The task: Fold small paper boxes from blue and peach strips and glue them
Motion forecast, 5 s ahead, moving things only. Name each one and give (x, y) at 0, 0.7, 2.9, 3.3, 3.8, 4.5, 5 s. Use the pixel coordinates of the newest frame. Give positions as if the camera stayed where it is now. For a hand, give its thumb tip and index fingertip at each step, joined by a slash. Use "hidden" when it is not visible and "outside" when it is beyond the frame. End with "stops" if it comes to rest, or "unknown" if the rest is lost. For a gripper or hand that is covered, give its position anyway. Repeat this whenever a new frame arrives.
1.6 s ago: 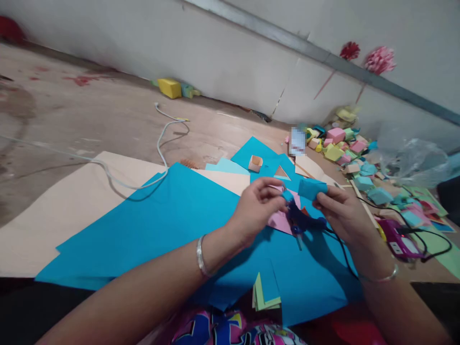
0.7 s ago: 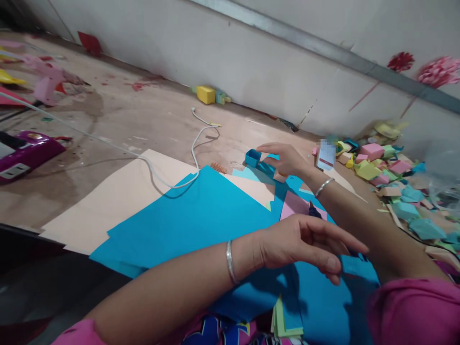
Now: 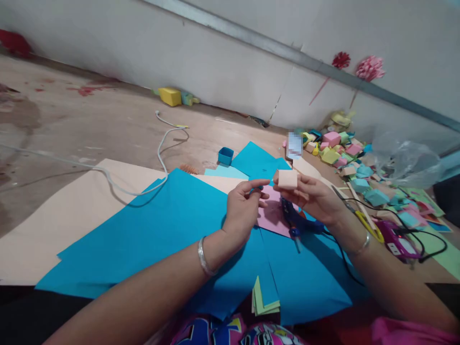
small peach paper box: (286, 179) (282, 199) (284, 204) (285, 203) (285, 204) (305, 220) (311, 236)
blue paper strip: (253, 191) (265, 193) (274, 198) (274, 198) (273, 196) (289, 205) (289, 205)
dark blue hot glue gun: (295, 218) (296, 221) (336, 253) (335, 252) hidden hidden (279, 202)
left hand: (263, 191)/(268, 181) (291, 204)/(277, 183) (292, 212)/(283, 189) (293, 212)/(286, 190) (291, 208)/(285, 188) (302, 222)/(304, 197) (294, 206)/(293, 196)
right hand: (297, 181)/(287, 178) (319, 229)/(302, 210) (332, 274)/(323, 252) (333, 275)/(323, 260) unknown

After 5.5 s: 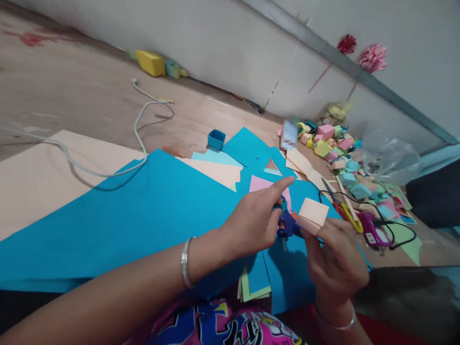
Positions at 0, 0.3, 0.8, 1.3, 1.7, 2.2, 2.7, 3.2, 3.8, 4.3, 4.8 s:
small peach paper box: (313, 215) (309, 217) (311, 222) (312, 222) (310, 220) (312, 214) (313, 213) (314, 202) (239, 169) (238, 173) (217, 170)
blue paper strip: hidden hidden hidden hidden hidden (311, 211) (301, 211) (295, 199) (234, 182) (233, 187) (233, 179)
left hand: (279, 212)/(294, 179) (282, 216)/(298, 182) (285, 217)/(304, 197) (285, 221)/(304, 206) (284, 222)/(304, 204) (287, 221)/(303, 198) (286, 221)/(304, 212) (269, 209)/(290, 208) (283, 261)/(286, 261) (287, 261)/(295, 260) (313, 257)/(295, 239)
right hand: (302, 235)/(302, 227) (295, 240)/(294, 227) (294, 242)/(295, 229) (291, 233)/(295, 219) (291, 230)/(294, 218) (309, 223)/(309, 219) (305, 226)/(305, 223) (308, 216)/(308, 211) (238, 176)/(238, 180) (244, 174)/(241, 174) (195, 156)/(196, 154)

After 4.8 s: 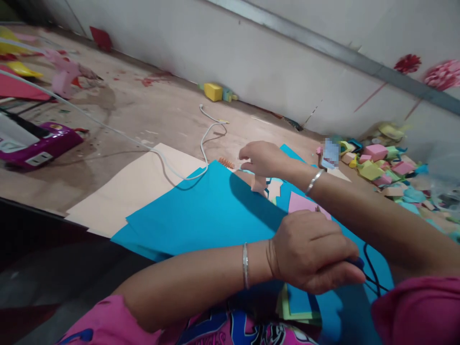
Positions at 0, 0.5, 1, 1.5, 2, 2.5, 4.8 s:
dark blue hot glue gun: (334, 241) (334, 241) (334, 241) (334, 241) (332, 238) (370, 251) (374, 273)
peach paper strip: hidden (271, 137) (280, 140) (299, 149) (335, 215) (322, 209) (325, 213)
left hand: (375, 285)/(347, 263) (370, 278)/(354, 253) (342, 234)/(349, 220) (315, 160)/(318, 145) (340, 219)/(340, 213) (330, 207)/(323, 203) (336, 214)/(327, 208)
right hand: (245, 166)/(245, 164) (276, 140)/(271, 140) (352, 235)/(337, 221) (363, 176)/(341, 159) (349, 260)/(333, 238) (370, 272)/(367, 239) (365, 296)/(342, 274)

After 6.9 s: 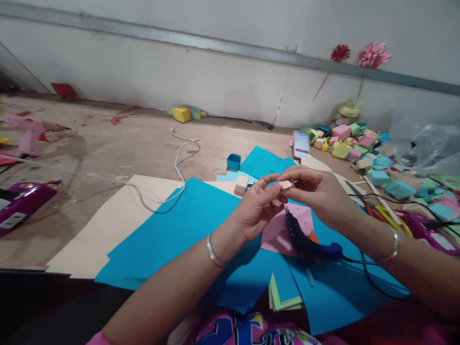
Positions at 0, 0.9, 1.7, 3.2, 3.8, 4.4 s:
small blue paper box: (234, 162) (257, 149) (271, 176) (270, 176) (267, 179) (267, 181)
peach paper strip: (285, 186) (272, 164) (295, 195) hidden hidden hidden
left hand: (287, 186)/(282, 178) (261, 170)/(247, 167) (282, 186)/(272, 162) (276, 182)/(276, 172) (267, 175)/(270, 174) (270, 180)/(273, 174)
right hand: (282, 190)/(279, 186) (266, 160)/(269, 159) (290, 174)/(288, 182) (276, 161)/(270, 161) (275, 174)/(269, 176) (275, 176)/(269, 176)

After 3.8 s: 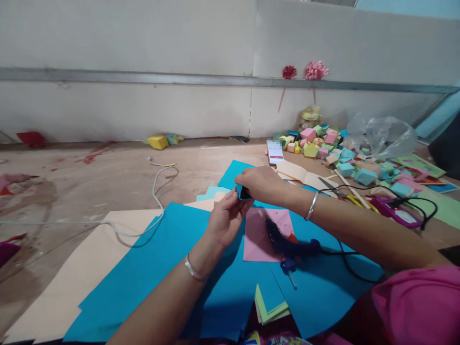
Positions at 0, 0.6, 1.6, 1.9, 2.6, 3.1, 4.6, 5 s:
small blue paper box: (243, 192) (243, 194) (240, 189) (237, 186) (233, 191) (235, 187) hidden (243, 196)
dark blue hot glue gun: (285, 245) (285, 245) (285, 245) (285, 245) (285, 245) (285, 245) (307, 238) (293, 243)
peach paper strip: hidden hidden hidden (241, 196) (238, 196) hidden (249, 204) (258, 219)
left hand: (239, 189)/(242, 188) (243, 193)/(244, 187) (238, 188)/(238, 185) (235, 186)/(235, 186) (229, 186)/(225, 172) (246, 196)/(243, 194) (251, 203)/(251, 194) (262, 216)/(261, 212)
right hand: (248, 186)/(244, 188) (248, 188)/(244, 189) (243, 186)/(237, 177) (240, 198)/(244, 171) (238, 193)/(244, 179) (237, 193)/(240, 188) (319, 252)/(303, 231) (318, 252)/(296, 235)

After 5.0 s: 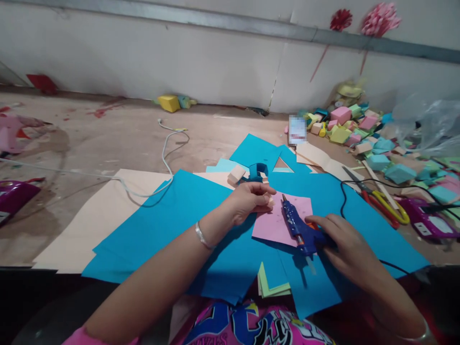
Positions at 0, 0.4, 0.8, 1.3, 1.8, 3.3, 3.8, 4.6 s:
small blue paper box: (258, 172) (258, 172) (258, 172) (258, 172) (258, 172) hidden hidden (265, 184)
dark blue hot glue gun: (301, 229) (307, 234) (314, 240) (312, 233) (311, 232) (292, 239) stops
peach paper strip: (270, 199) (271, 199) (271, 191) (270, 192) (271, 192) (265, 183) (262, 178) (267, 173)
left hand: (275, 198)/(274, 193) (275, 194)/(275, 190) (274, 188)/(269, 181) (275, 192)/(273, 183) (275, 193)/(273, 184) (268, 182)/(266, 173) (269, 185)/(268, 176) (267, 175)/(269, 175)

